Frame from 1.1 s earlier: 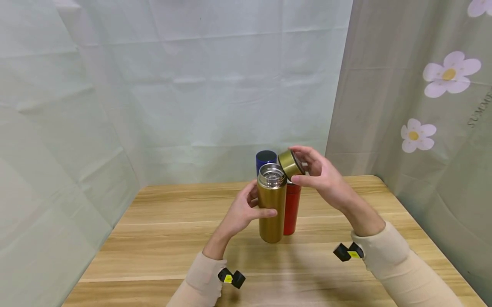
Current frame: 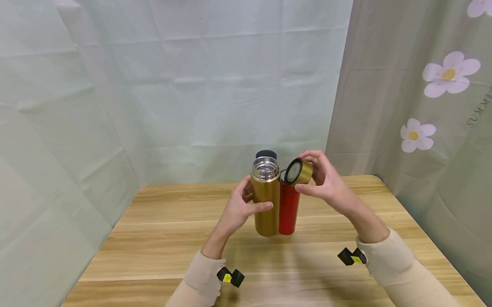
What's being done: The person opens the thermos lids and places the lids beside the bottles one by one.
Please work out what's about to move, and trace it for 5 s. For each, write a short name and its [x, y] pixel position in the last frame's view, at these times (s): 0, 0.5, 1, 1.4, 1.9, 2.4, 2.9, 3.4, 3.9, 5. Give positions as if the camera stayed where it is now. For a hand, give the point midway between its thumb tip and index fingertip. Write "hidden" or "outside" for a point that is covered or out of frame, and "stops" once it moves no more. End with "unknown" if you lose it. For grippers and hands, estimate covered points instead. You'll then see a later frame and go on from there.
gold thermos bottle: [266, 200] [261, 197] [253, 189] [244, 185] [235, 182] [220, 178] [199, 176] [189, 175] [183, 174] [178, 180]
gold thermos lid: [298, 172] [295, 176] [290, 180] [281, 183] [271, 185] [252, 193] [235, 191] [224, 189] [218, 190] [210, 201]
left hand: [259, 188] [255, 185] [245, 178] [234, 175] [222, 172] [205, 170] [187, 169] [176, 169] [170, 170] [165, 178]
right hand: [290, 172] [289, 175] [280, 179] [270, 183] [258, 186] [239, 194] [224, 190] [214, 186] [208, 189] [200, 203]

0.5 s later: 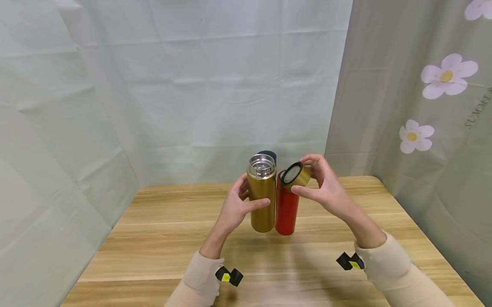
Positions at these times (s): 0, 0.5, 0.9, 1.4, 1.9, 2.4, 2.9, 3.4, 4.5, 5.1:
gold thermos bottle: [262, 196] [255, 188] [246, 184] [238, 181] [224, 177] [202, 175] [192, 174] [185, 173] [180, 179] [180, 180]
gold thermos lid: [296, 176] [293, 180] [286, 183] [279, 183] [262, 191] [239, 190] [228, 188] [221, 189] [212, 200] [207, 203]
left hand: [255, 186] [245, 178] [234, 175] [223, 172] [206, 170] [187, 170] [176, 169] [170, 170] [165, 178] [165, 179]
right hand: [289, 175] [280, 179] [270, 184] [258, 186] [239, 194] [224, 190] [215, 187] [208, 189] [200, 203] [202, 205]

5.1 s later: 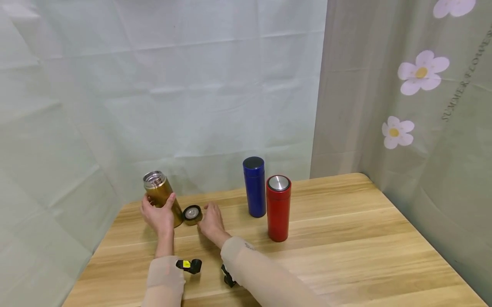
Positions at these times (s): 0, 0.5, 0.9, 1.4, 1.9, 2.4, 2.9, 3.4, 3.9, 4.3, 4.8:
gold thermos bottle: [162, 196] [162, 197] [163, 207] stops
left hand: [151, 193] [147, 193] [142, 187] [158, 180] [169, 180] [179, 179] [193, 176] [208, 179] [219, 182] [226, 183] [236, 184]
right hand: [193, 216] [191, 216] [193, 210] [194, 206] [203, 204] [208, 207] [215, 209] [229, 213] [237, 214] [247, 213] [264, 208]

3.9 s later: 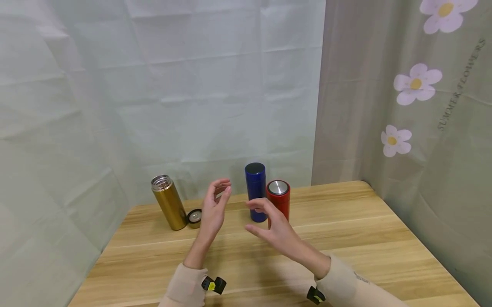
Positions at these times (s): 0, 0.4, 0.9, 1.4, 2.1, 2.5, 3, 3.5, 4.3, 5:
red thermos bottle: [282, 209] [282, 209] [282, 209] [282, 209] [282, 209] [282, 209] [282, 209] [282, 209] [278, 219] [277, 219]
left hand: [222, 185] [227, 185] [237, 187] [242, 187] [249, 190] [253, 194] [256, 195] [259, 194] [264, 192] [264, 191]
right hand: [237, 215] [247, 214] [263, 210] [276, 207] [287, 205] [291, 205] [290, 208] [286, 210] [275, 216] [270, 216]

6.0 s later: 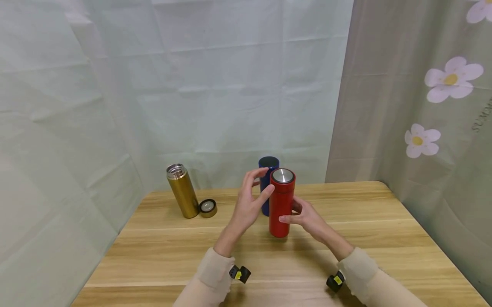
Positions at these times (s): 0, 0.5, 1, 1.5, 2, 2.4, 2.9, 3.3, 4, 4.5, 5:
red thermos bottle: [281, 212] [273, 212] [270, 214] [271, 216] [272, 217] [275, 216] [275, 217] [275, 215] [278, 219] stops
red thermos lid with steel top: [283, 179] [273, 178] [269, 180] [270, 181] [271, 183] [273, 182] [275, 182] [276, 179] stops
right hand: [271, 206] [263, 207] [261, 208] [262, 209] [264, 211] [266, 211] stops

